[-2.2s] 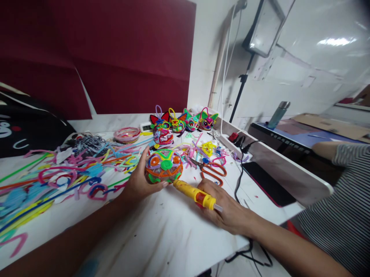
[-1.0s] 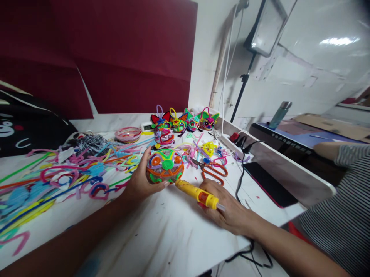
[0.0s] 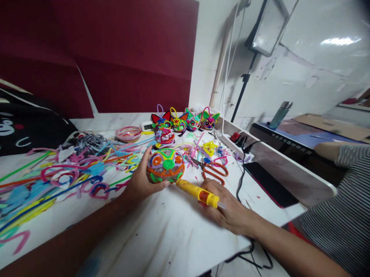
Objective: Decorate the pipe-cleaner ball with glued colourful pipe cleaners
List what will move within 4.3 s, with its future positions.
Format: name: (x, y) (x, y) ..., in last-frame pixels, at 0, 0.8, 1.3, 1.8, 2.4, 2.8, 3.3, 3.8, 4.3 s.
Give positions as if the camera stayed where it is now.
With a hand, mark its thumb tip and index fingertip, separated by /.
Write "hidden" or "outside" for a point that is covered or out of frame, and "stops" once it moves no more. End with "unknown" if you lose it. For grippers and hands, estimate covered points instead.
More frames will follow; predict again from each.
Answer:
yellow hot glue gun: (201, 195) (201, 195) (202, 194) (201, 192) (201, 187) (201, 190) (200, 198) (202, 200) (200, 209)
right hand: (202, 203)/(205, 205) (202, 203)/(202, 203) (202, 202)/(201, 202) (200, 201)/(201, 202) (199, 198)/(202, 201) (201, 200)/(204, 203) (201, 205)/(202, 204) (205, 207)/(200, 200) (202, 213)/(198, 206)

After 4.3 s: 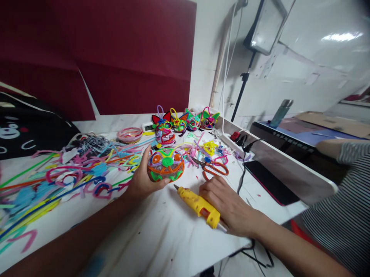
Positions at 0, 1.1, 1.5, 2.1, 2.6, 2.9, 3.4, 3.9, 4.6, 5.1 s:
green and orange pipe-cleaner ball: (166, 165) (167, 166) (167, 166) (166, 166) (165, 165) (164, 165) (163, 165) (162, 169) (162, 173) (163, 173)
yellow hot glue gun: (201, 208) (190, 223) stops
left hand: (169, 178)/(150, 146) (168, 178)/(151, 145) (168, 178)/(150, 146) (168, 179)/(149, 145) (167, 180)/(146, 145) (166, 180)/(142, 145) (166, 181)/(138, 148) (166, 185)/(136, 154) (166, 187)/(135, 159) (167, 188)/(135, 159)
right hand: (203, 211)/(199, 204) (179, 183)/(185, 161) (173, 180)/(179, 160) (170, 180)/(178, 162) (170, 181)/(179, 157) (172, 182)/(179, 157) (172, 184)/(180, 155) (174, 188)/(181, 156) (176, 192)/(183, 158) (176, 191)/(182, 160)

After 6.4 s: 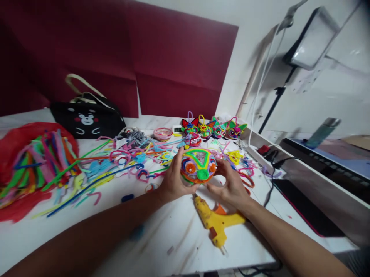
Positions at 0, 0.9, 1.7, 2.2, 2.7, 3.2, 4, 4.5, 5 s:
left hand: (197, 183)/(182, 147) (196, 184)/(183, 147) (194, 181)/(184, 146) (192, 181)/(182, 146) stops

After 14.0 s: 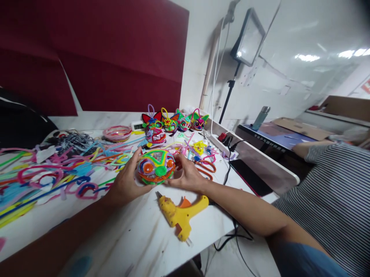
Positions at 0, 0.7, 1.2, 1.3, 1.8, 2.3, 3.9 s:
left hand: (155, 181)/(139, 148) (155, 182)/(139, 148) (154, 182)/(139, 148) (155, 182)/(139, 148) (155, 183)/(139, 148) (156, 184)/(138, 148) (130, 159)/(126, 150)
right hand: (164, 182)/(170, 161) (164, 182)/(169, 159) (164, 183)/(169, 159) (164, 183)/(169, 159) (165, 183)/(169, 158) (167, 183)/(171, 159) (183, 174)/(175, 159)

